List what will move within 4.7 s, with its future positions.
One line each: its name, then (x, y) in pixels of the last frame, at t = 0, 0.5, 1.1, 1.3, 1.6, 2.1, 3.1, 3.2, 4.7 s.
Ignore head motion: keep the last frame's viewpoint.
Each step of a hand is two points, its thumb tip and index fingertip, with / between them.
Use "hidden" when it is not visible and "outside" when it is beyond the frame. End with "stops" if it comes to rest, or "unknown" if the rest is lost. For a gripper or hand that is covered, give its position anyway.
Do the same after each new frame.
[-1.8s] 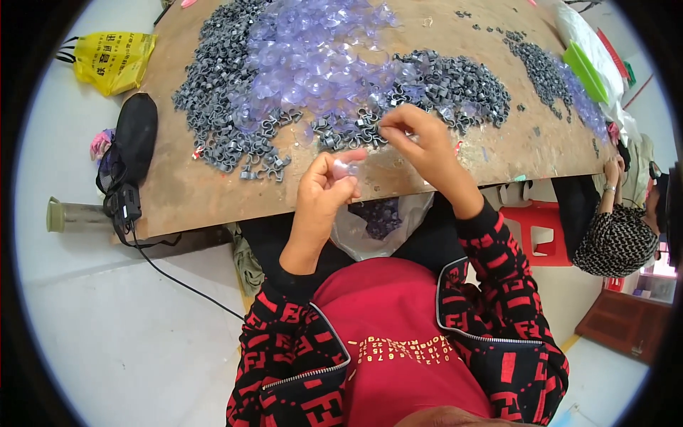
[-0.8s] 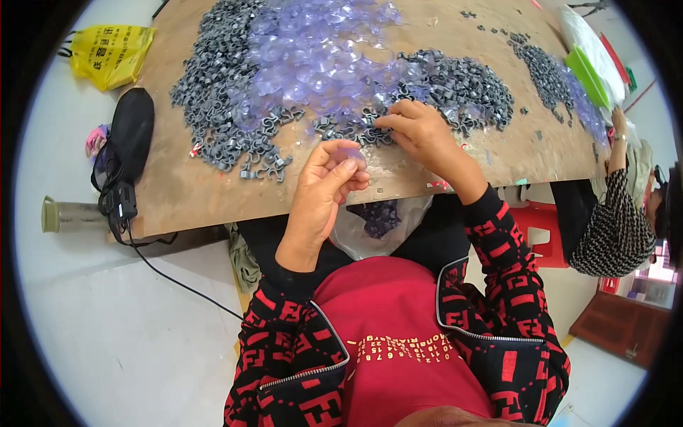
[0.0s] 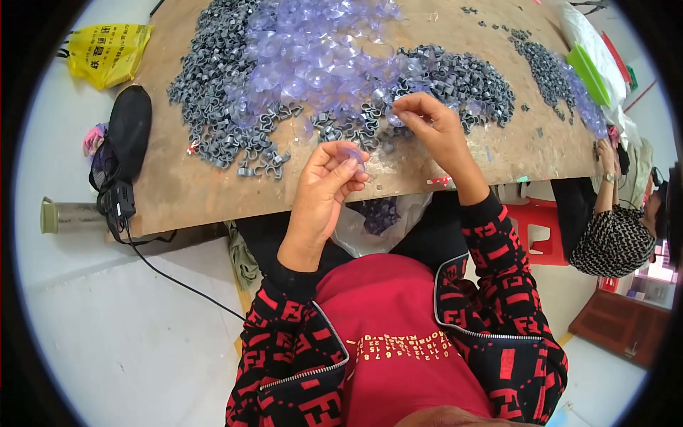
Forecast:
translucent purple suction cup: (351, 156) (345, 155) (364, 162) (366, 163) (372, 173) (375, 163) (369, 167) (370, 167) (378, 183)
gray plastic clip: hidden (377, 158) (396, 155) (396, 159) (405, 156) (399, 160) (392, 166) (393, 167) hidden
left hand: (351, 161)/(353, 148) (341, 158)/(345, 144) (360, 166)/(363, 153) (365, 169)/(366, 157) (371, 176)/(367, 159) (373, 169)/(371, 152) (365, 169)/(367, 163) (365, 170)/(368, 164) (376, 177)/(380, 188)
right hand: (405, 117)/(400, 109) (385, 164)/(379, 151) (411, 158)/(400, 139) (412, 160)/(401, 141) (414, 164)/(411, 140) (406, 163)/(402, 144) (399, 174)/(400, 154) (399, 175)/(399, 156) (396, 184)/(393, 177)

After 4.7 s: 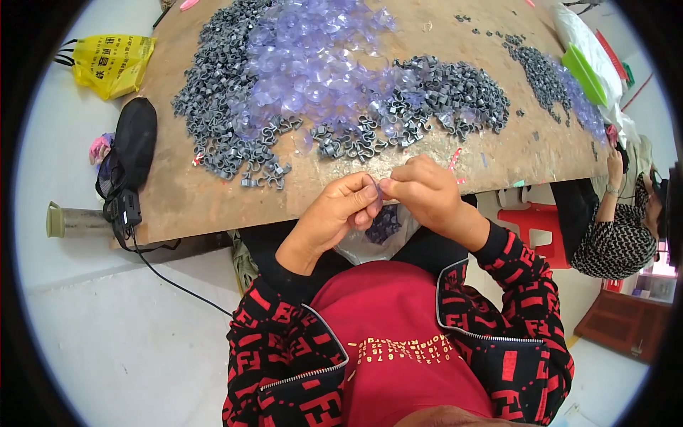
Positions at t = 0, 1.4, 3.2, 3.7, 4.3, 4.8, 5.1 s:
translucent purple suction cup: (376, 191) (384, 190) (387, 216) (387, 210) (391, 208) (389, 220) (384, 198)
gray plastic clip: hidden (391, 188) (400, 216) (398, 211) (398, 208) (394, 190) (391, 179)
left hand: (373, 186)/(377, 196) (382, 192)/(372, 193) (386, 209)/(384, 220) (386, 215)/(384, 212) (388, 212)/(385, 208) (388, 225)/(388, 236) (380, 192)/(383, 203)
right hand: (393, 192)/(389, 185) (395, 188)/(388, 177) (405, 222)/(408, 206) (408, 215)/(411, 211) (410, 202)/(404, 210) (400, 241)/(410, 225) (395, 201)/(403, 190)

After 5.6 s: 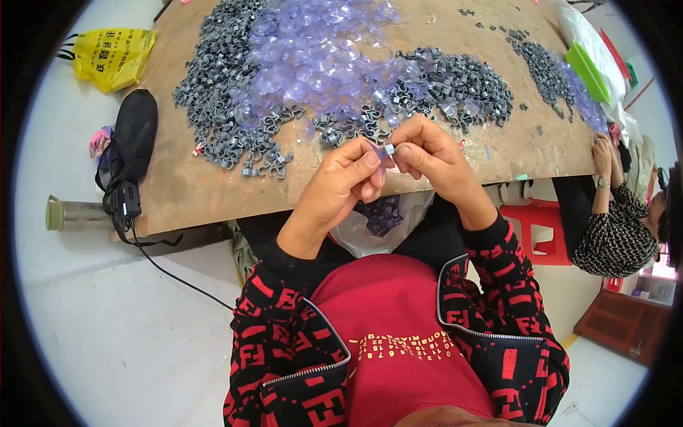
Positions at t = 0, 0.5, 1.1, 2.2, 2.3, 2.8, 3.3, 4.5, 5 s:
translucent purple suction cup: (379, 156) (379, 164) (392, 214) hidden hidden hidden hidden hidden hidden
gray plastic clip: (390, 149) (391, 161) (400, 206) hidden hidden hidden hidden hidden hidden
translucent purple suction cup: hidden hidden hidden hidden hidden hidden (373, 132) (390, 141) (391, 150)
gray plastic clip: hidden hidden hidden (422, 127) (424, 125) (429, 122) (414, 129) (413, 140) (411, 146)
left hand: (372, 151)/(385, 156) (375, 164)/(389, 175) (383, 210)/(386, 207) (385, 117)/(389, 113) (384, 116)/(389, 111) (390, 116)/(391, 109) (367, 130)/(376, 119) (384, 138)/(387, 129) (386, 149)/(390, 140)
right hand: (402, 145)/(394, 141) (403, 162)/(395, 157) (411, 204)/(406, 197) (424, 136)/(422, 126) (425, 134)/(422, 124) (429, 130)/(428, 116) (411, 138)/(415, 114) (418, 145)/(412, 131) (413, 151)/(407, 137)

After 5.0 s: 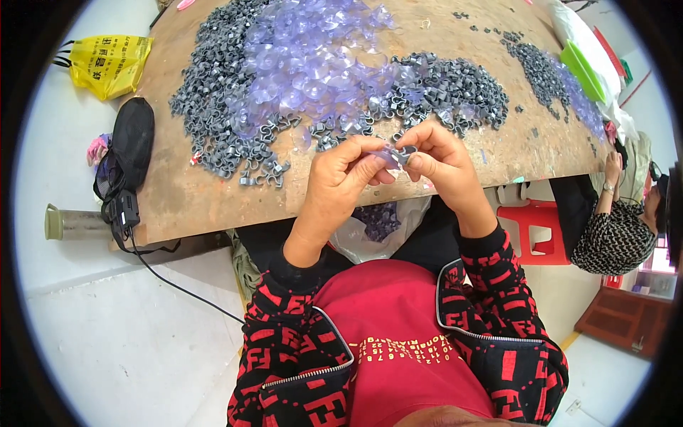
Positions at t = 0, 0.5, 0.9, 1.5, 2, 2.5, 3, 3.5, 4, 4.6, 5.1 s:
translucent purple suction cup: (386, 158) (393, 165) (387, 164) (381, 171) (384, 180) (388, 190) (390, 189) (397, 194) (395, 205) (396, 217) (393, 204)
gray plastic clip: (407, 154) (408, 160) (401, 162) (396, 170) (397, 176) (400, 182) (403, 186) (405, 186) (404, 197) (406, 207) (399, 195)
left hand: (382, 158)/(386, 148) (385, 163)/(389, 162) (380, 166)/(383, 162) (378, 177)/(383, 175) (377, 181)/(383, 176) (384, 189)/(385, 190) (383, 193)/(387, 189) (382, 192)/(393, 184) (389, 206)/(389, 204) (388, 212)/(393, 215) (387, 204)/(388, 203)
right hand: (409, 159)/(402, 145) (417, 161)/(407, 150) (413, 161)/(399, 158) (400, 179)/(394, 164) (405, 178)/(399, 166) (406, 184)/(402, 173) (411, 190)/(405, 179) (418, 177)/(404, 177) (407, 206)/(400, 193) (411, 216)/(406, 199) (406, 203)/(400, 186)

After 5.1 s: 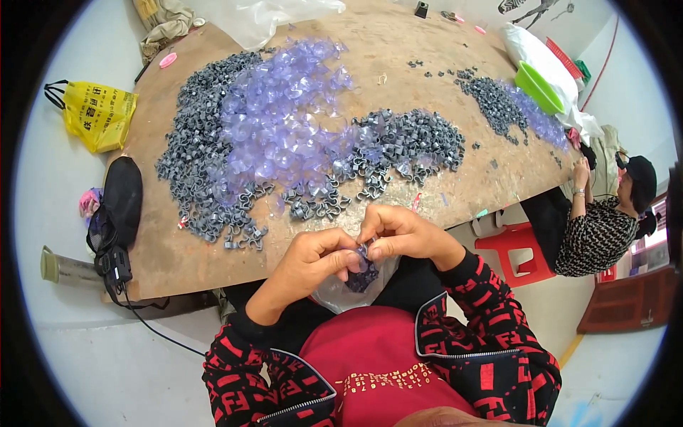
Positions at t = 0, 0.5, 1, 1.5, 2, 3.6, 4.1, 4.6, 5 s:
translucent purple suction cup: (360, 257) (356, 257) (348, 234) (348, 236) (354, 254) hidden hidden hidden hidden
gray plastic clip: (365, 249) (360, 249) (357, 227) (358, 231) (363, 247) hidden hidden hidden hidden
translucent purple suction cup: hidden hidden hidden hidden hidden hidden (332, 219) (359, 215) (360, 220)
gray plastic clip: hidden hidden hidden hidden hidden (385, 190) (368, 202) (375, 201) (372, 216)
left hand: (355, 258)/(356, 256) (351, 253)/(353, 251) (348, 237)/(350, 234) (346, 234)/(350, 230) (352, 253)/(358, 247) (277, 206)/(275, 196) (322, 220)/(318, 222) (353, 217)/(351, 214) (358, 222)/(359, 214)
right hand: (371, 255)/(365, 241) (364, 251)/(361, 236) (366, 224)/(360, 217) (366, 228)/(361, 219) (366, 247)/(363, 238) (382, 196)/(386, 187) (373, 210)/(370, 189) (375, 205)/(376, 192) (374, 219)/(371, 208)

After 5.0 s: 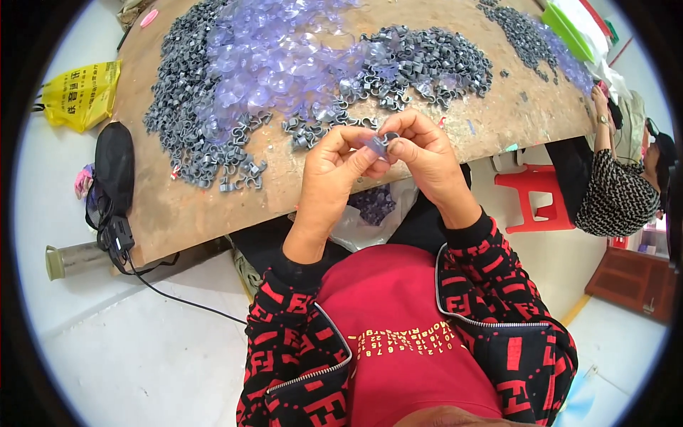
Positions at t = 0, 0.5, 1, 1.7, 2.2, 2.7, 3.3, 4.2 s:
translucent purple suction cup: (375, 145) (369, 152) (373, 154) (380, 168) (377, 176) (379, 180) (363, 164) (369, 195)
gray plastic clip: (388, 140) (403, 136) (389, 150) (391, 167) (385, 168) (393, 174) (380, 159) (382, 189)
left hand: (372, 148)/(373, 138) (367, 152)/(374, 142) (370, 156)/(374, 149) (368, 168)/(373, 154) (363, 180)/(378, 160) (378, 184)/(386, 181) (367, 171)/(372, 176) (370, 189)/(371, 192)
right hand: (392, 143)/(387, 131) (412, 135)/(405, 126) (400, 148)/(391, 141) (400, 170)/(395, 160) (402, 164)/(388, 164) (402, 174)/(397, 163) (392, 172)/(389, 160) (396, 187)/(390, 175)

